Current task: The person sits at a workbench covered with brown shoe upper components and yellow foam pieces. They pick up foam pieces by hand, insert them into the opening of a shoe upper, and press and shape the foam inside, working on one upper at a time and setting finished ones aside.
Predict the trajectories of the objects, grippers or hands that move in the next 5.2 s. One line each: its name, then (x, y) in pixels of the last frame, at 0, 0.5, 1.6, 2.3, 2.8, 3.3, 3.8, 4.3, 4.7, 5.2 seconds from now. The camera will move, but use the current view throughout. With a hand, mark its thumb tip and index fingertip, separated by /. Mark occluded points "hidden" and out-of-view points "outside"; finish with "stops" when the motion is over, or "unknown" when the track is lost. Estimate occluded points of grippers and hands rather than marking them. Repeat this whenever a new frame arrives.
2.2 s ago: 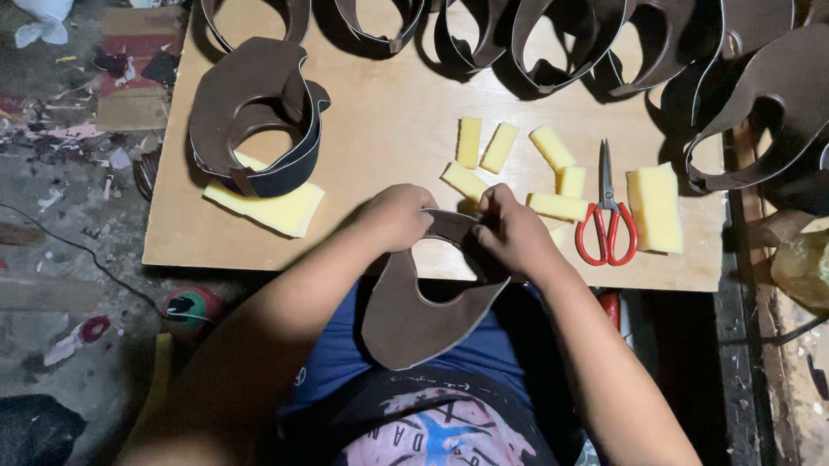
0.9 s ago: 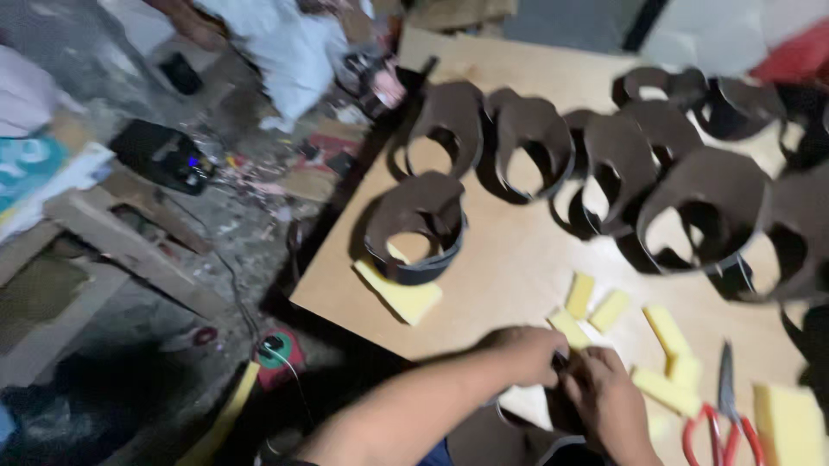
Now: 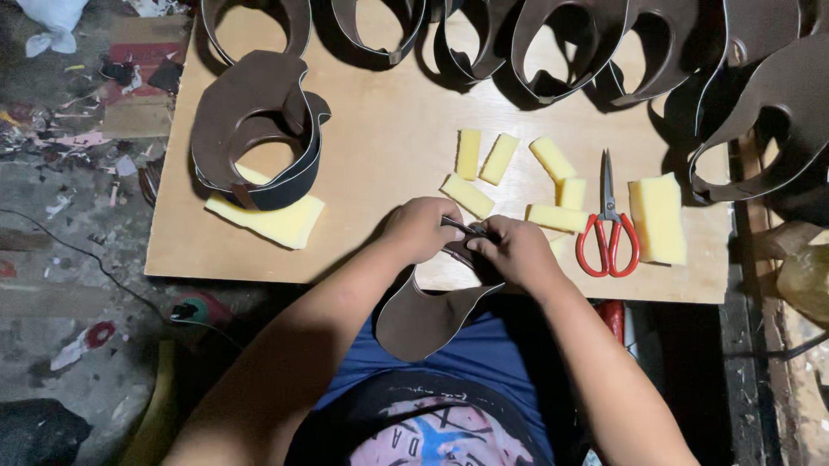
brown and black shoe upper: (438, 298) (428, 228) (403, 307) (428, 322) (388, 289) (405, 297) (409, 270) (423, 322) (416, 331) (405, 327)
left hand: (460, 236)/(455, 224) (419, 190)/(432, 179) (438, 276)/(449, 258) (447, 277)/(457, 256) (456, 273)/(469, 256) (446, 277)/(455, 254) (452, 273)/(456, 234) (442, 262)/(434, 236) (427, 252)/(419, 239) (425, 242)/(420, 228)
right hand: (471, 248)/(481, 233) (488, 229)/(494, 222) (457, 263)/(477, 258) (460, 274)/(457, 265) (454, 277)/(450, 260) (460, 265)/(479, 274) (459, 263)/(459, 270) (473, 256)/(474, 252) (452, 282)/(465, 274) (442, 282)/(456, 266)

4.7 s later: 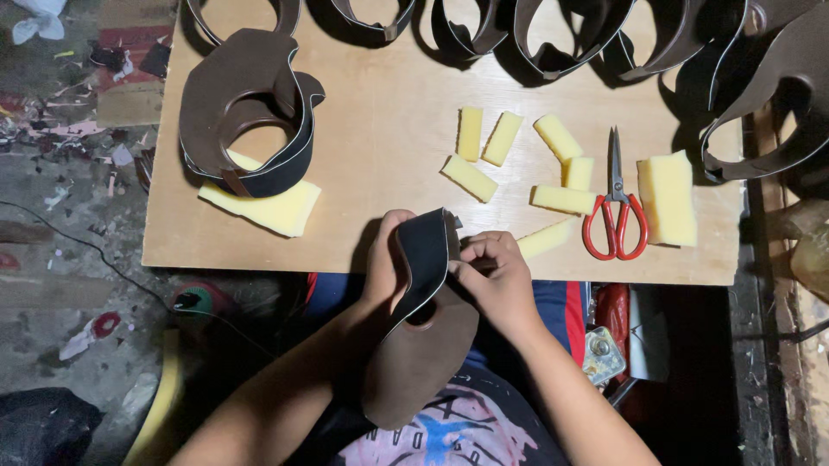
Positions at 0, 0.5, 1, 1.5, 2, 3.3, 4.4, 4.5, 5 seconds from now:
brown and black shoe upper: (417, 317) (405, 313) (399, 304) (411, 264) (405, 254) (387, 226) (368, 200) (380, 188) (394, 180)
left hand: (428, 237)/(419, 223) (425, 226)/(420, 212) (419, 219)/(417, 210) (445, 208)/(446, 191) (451, 216)/(457, 195) (453, 192)/(464, 178) (446, 194)/(457, 184) (446, 196)/(456, 188) (447, 200)/(453, 190)
right hand: (453, 268)/(467, 259) (443, 267)/(457, 251) (432, 269)/(441, 256) (453, 215)/(474, 222) (454, 213)/(460, 218) (452, 212)/(466, 206) (457, 193)/(465, 168) (467, 188)/(469, 160) (463, 184)/(473, 154)

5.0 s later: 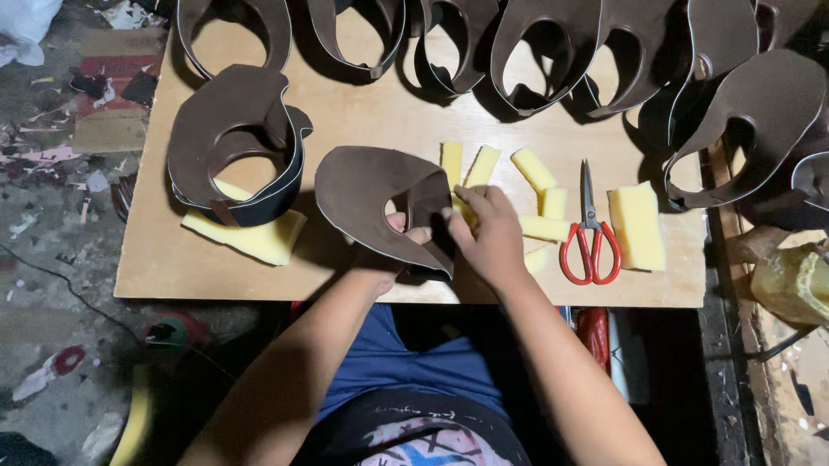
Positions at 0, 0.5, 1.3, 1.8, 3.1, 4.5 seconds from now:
brown and black shoe upper: (380, 210) (369, 232) (394, 305) (399, 314) (402, 302) (485, 225)
left hand: (431, 229)/(437, 218) (437, 229)/(445, 214) (423, 241)/(422, 235) (421, 228)/(417, 223) (425, 234)/(421, 227) (419, 255)/(422, 256)
right hand: (446, 214)/(455, 185) (434, 222)/(439, 220) (437, 244)/(444, 227) (434, 239)/(443, 236) (443, 245)/(452, 244) (442, 254)/(438, 252)

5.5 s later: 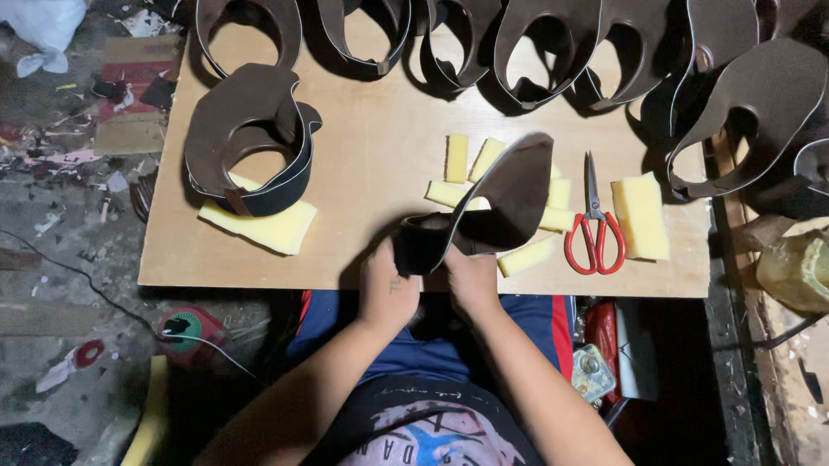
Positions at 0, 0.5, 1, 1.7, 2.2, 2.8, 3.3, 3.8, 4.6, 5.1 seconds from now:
brown and black shoe upper: (486, 217) (470, 187) (380, 329) (413, 344) (399, 373) (404, 360) (405, 361) (406, 361) (374, 299) (480, 177)
left hand: (416, 249)/(409, 240) (404, 251)/(400, 246) (409, 284)/(420, 267) (392, 253)/(407, 254) (412, 265)/(409, 260) (415, 271)/(411, 262) (410, 273)/(414, 263) (417, 271)/(423, 267) (431, 281)/(447, 260) (441, 263)/(448, 258)
right hand: (439, 240)/(438, 233) (451, 234)/(445, 240) (440, 262)/(439, 257) (429, 273)/(433, 262) (430, 289)/(432, 277) (435, 285)/(446, 265) (435, 294)/(440, 285) (443, 287)/(450, 279) (454, 268)/(450, 270) (467, 239)/(473, 221)

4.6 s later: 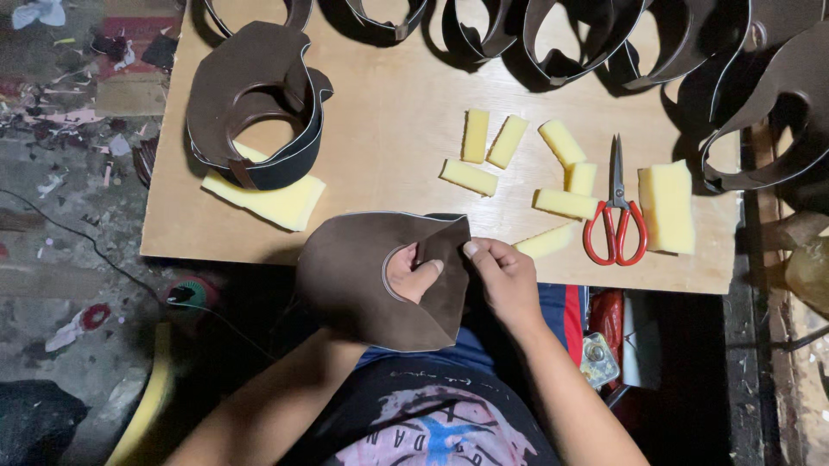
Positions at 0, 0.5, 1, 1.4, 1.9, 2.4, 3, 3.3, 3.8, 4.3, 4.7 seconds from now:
brown and black shoe upper: (382, 280) (501, 157) (525, 224) (519, 231) (514, 227) (509, 200) (473, 165) (489, 185) (481, 176) (488, 181) (464, 231)
left hand: (443, 265)/(461, 243) (454, 246)/(461, 241) (449, 241)/(455, 223) (444, 248)/(453, 231) (436, 248)/(431, 208) (436, 251)/(420, 199) (448, 243)/(450, 227) (443, 233)/(449, 230) (439, 244)/(442, 235) (411, 258)/(434, 239) (419, 218)/(439, 227)
right hand: (466, 251)/(461, 253) (483, 223)/(490, 204) (474, 245)/(480, 230) (473, 237)/(476, 224) (472, 236)/(467, 232) (479, 229)/(472, 227) (517, 225)/(503, 209) (471, 272)/(475, 256) (497, 245)/(487, 240) (459, 309)/(479, 258) (443, 321)/(466, 305)

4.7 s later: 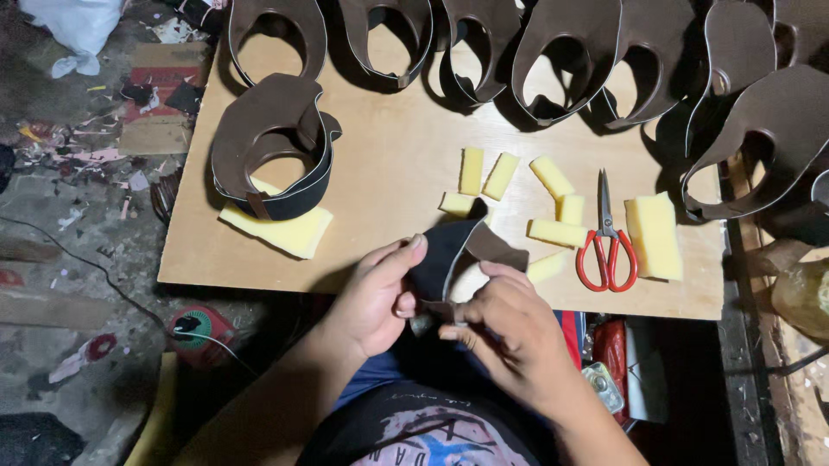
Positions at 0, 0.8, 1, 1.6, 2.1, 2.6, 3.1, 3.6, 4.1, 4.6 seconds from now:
brown and black shoe upper: (460, 256) (377, 279) (476, 218) (494, 234) (483, 250) (467, 214) (413, 239) (504, 240) (472, 223) (464, 200)
left hand: (419, 246)/(437, 254) (420, 286)/(426, 309) (420, 290)/(420, 251) (416, 280)/(400, 241) (412, 276)/(387, 243) (407, 263)/(398, 250) (424, 290)/(427, 281) (425, 289)/(404, 242) (416, 317)/(407, 243) (411, 263)/(379, 221)
right hand: (441, 341)/(461, 324) (487, 282)/(485, 257) (486, 275)/(485, 265) (473, 275)/(466, 270) (467, 281)/(459, 275) (456, 277)/(462, 260) (442, 282)/(446, 262) (470, 276)/(460, 265) (475, 283)/(475, 257) (442, 315)/(434, 282)

